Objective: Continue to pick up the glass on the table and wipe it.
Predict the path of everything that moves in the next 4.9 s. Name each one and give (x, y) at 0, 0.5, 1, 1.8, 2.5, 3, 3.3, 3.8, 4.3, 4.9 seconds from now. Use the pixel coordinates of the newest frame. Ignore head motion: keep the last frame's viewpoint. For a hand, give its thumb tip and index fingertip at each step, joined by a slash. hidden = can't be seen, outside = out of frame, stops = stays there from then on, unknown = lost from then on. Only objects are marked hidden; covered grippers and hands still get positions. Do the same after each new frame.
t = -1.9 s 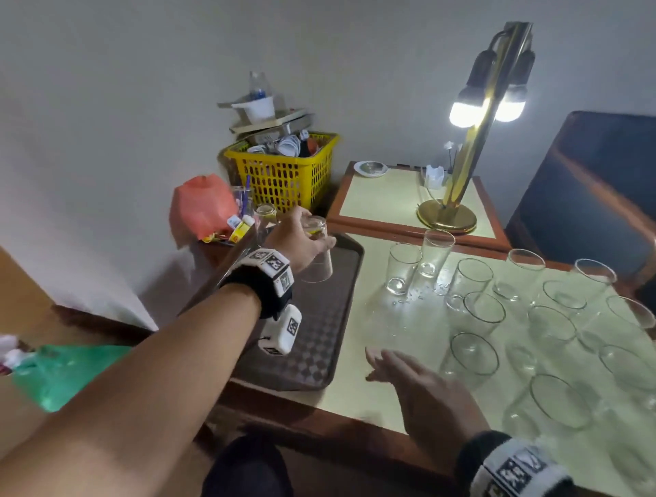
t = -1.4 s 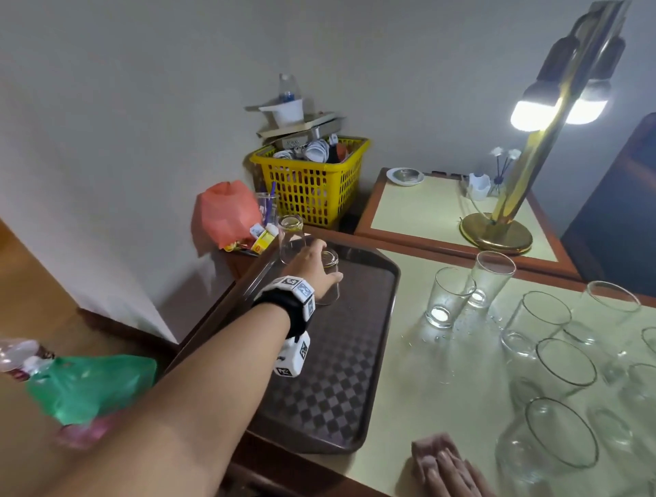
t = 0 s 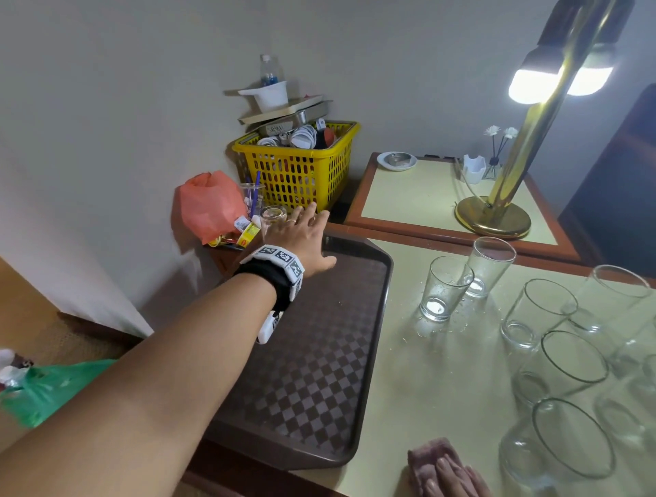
clear drinking glass: (445, 288) (448, 284) (452, 277) outside outside outside outside outside outside outside
small pinkish cloth: hidden hidden (440, 469) outside outside outside outside outside outside outside

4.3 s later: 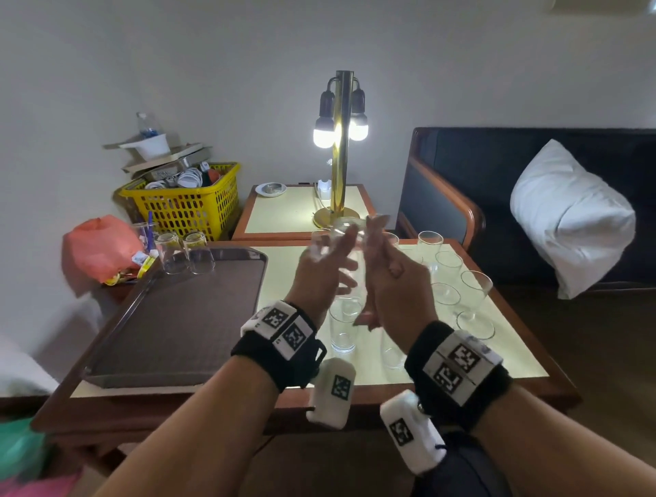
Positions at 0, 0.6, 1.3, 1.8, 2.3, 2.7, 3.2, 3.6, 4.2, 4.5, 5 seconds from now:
clear drinking glass: (350, 253) (334, 249) (340, 249) (351, 252) (359, 260) (337, 246) (328, 247) (357, 264) (343, 254) (330, 250) (341, 248)
small pinkish cloth: (373, 268) (355, 280) (363, 270) (375, 262) (386, 245) (359, 274) (354, 277) (382, 248) (367, 268) (352, 277) (364, 268)
left hand: (351, 221)/(355, 243) (334, 215)/(350, 238) (347, 219)/(351, 240) (357, 223)/(354, 236) (368, 230)/(362, 246) (334, 213)/(351, 232) (338, 216)/(348, 235) (356, 236)/(358, 252) (346, 225)/(351, 244) (344, 218)/(345, 234) (354, 223)/(349, 233)
right hand: (369, 241)/(358, 237) (358, 242)/(343, 240) (366, 232)/(351, 233) (375, 224)/(357, 242) (383, 223)/(366, 238) (362, 234)/(344, 239) (361, 235)/(347, 232) (375, 227)/(360, 239) (369, 231)/(351, 244) (359, 237)/(345, 240) (367, 231)/(353, 249)

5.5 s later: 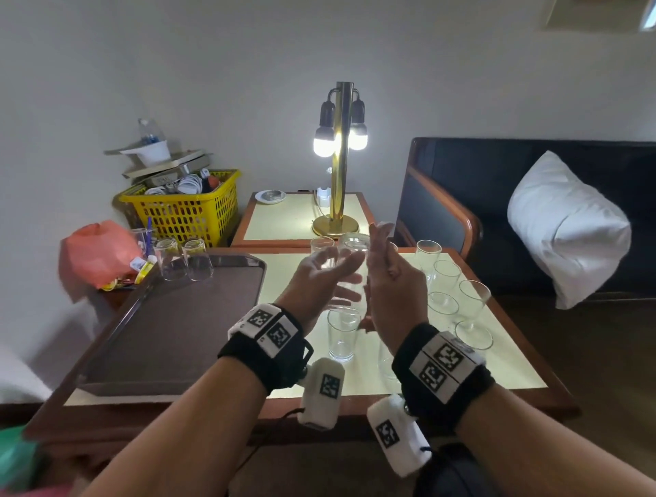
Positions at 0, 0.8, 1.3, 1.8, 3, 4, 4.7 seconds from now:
small pinkish cloth: (376, 264) (372, 269) (378, 269) (376, 269) (369, 276) (381, 254) (367, 252)
left hand: (359, 246)/(354, 254) (359, 244)/(354, 257) (353, 249)/(357, 263) (351, 242)/(362, 261) (357, 238)/(353, 248) (351, 250)/(356, 261) (384, 290)/(356, 268)
right hand: (375, 242)/(360, 258) (369, 243)/(358, 244) (374, 244)/(361, 243) (375, 246)/(360, 252) (374, 242)/(355, 248) (379, 234)/(360, 252) (361, 233)/(347, 235)

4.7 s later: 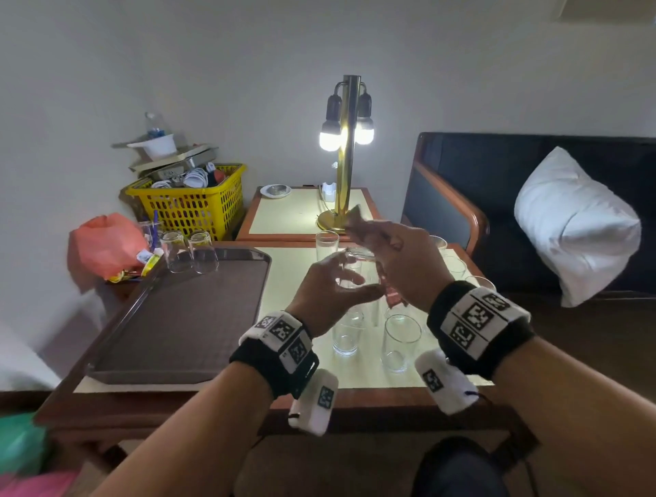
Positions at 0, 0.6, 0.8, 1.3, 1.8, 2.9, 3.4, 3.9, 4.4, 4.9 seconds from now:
clear drinking glass: (360, 274) (351, 281) (354, 285) (350, 282) (339, 281) (342, 281) (338, 271) (321, 260) (336, 267) (339, 274)
small pinkish cloth: (373, 246) (353, 258) (360, 257) (359, 263) (346, 273) (349, 274) (346, 257) (342, 268) (340, 285) (340, 287)
left hand: (390, 284)/(362, 262) (371, 295)/(345, 253) (371, 298)/(347, 253) (367, 300)/(341, 253) (356, 301)/(333, 257) (359, 304)/(338, 259) (363, 285)/(333, 244) (316, 238)/(309, 250) (340, 253)/(300, 250) (339, 251)/(322, 252)
right hand: (368, 227)/(354, 229) (362, 262)/(352, 254) (367, 259)/(358, 251) (365, 264)/(358, 254) (354, 275)/(345, 267) (358, 275)/(348, 266) (359, 261)/(349, 249) (344, 270)/(351, 266) (343, 326)/(320, 294) (342, 326)/(320, 310)

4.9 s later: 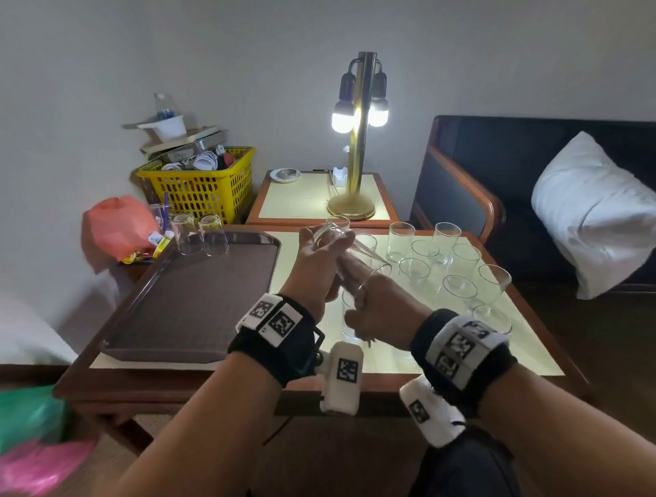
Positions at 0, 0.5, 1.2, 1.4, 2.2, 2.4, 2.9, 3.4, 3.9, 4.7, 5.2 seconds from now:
clear drinking glass: (352, 257) (350, 254) (351, 246) (347, 242) (352, 248) (346, 252) stops
left hand: (352, 234)/(334, 234) (349, 226)/(331, 227) (351, 221)/(324, 221) (356, 219)/(326, 217) (343, 217)/(321, 215) (351, 222)/(326, 226) (350, 222)/(326, 219) (349, 228)/(331, 226) (347, 224)/(325, 223) (351, 226)/(325, 223) (352, 230)/(328, 225)
right hand: (353, 309)/(331, 293) (348, 304)/(330, 264) (358, 286)/(325, 243) (346, 283)/(317, 244) (358, 290)/(329, 258) (344, 295)/(317, 264) (339, 300)/(317, 247) (340, 303)/(321, 264) (338, 300)/(324, 270) (335, 301)/(315, 248) (339, 304)/(321, 261)

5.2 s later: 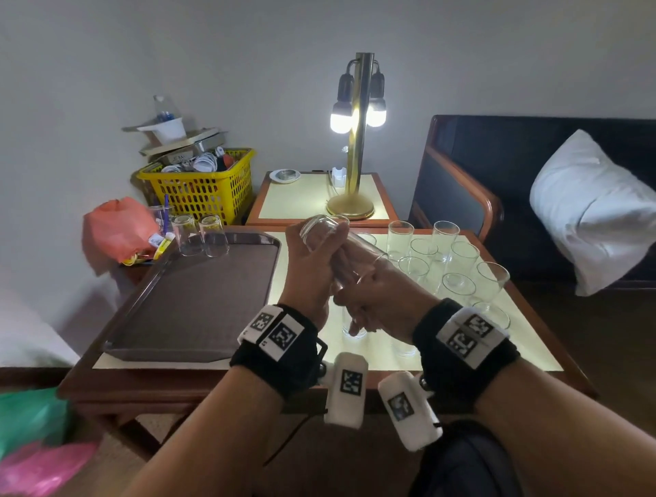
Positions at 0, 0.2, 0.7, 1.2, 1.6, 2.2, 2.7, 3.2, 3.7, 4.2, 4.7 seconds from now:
left hand: (351, 228)/(327, 224) (348, 222)/(326, 224) (351, 217)/(328, 215) (351, 217)/(324, 219) (354, 223)/(332, 217) (358, 223)/(337, 225) (356, 221)/(332, 222) (358, 217)/(332, 214) (348, 212)/(323, 214) (343, 221)/(323, 220) (348, 217)/(327, 218)
right hand: (340, 301)/(321, 259) (354, 295)/(322, 252) (359, 282)/(324, 246) (363, 287)/(329, 247) (361, 287)/(329, 242) (358, 295)/(322, 254) (345, 295)/(317, 246) (342, 296)/(320, 255) (334, 289)/(312, 241) (332, 285)/(316, 251) (332, 295)/(319, 266)

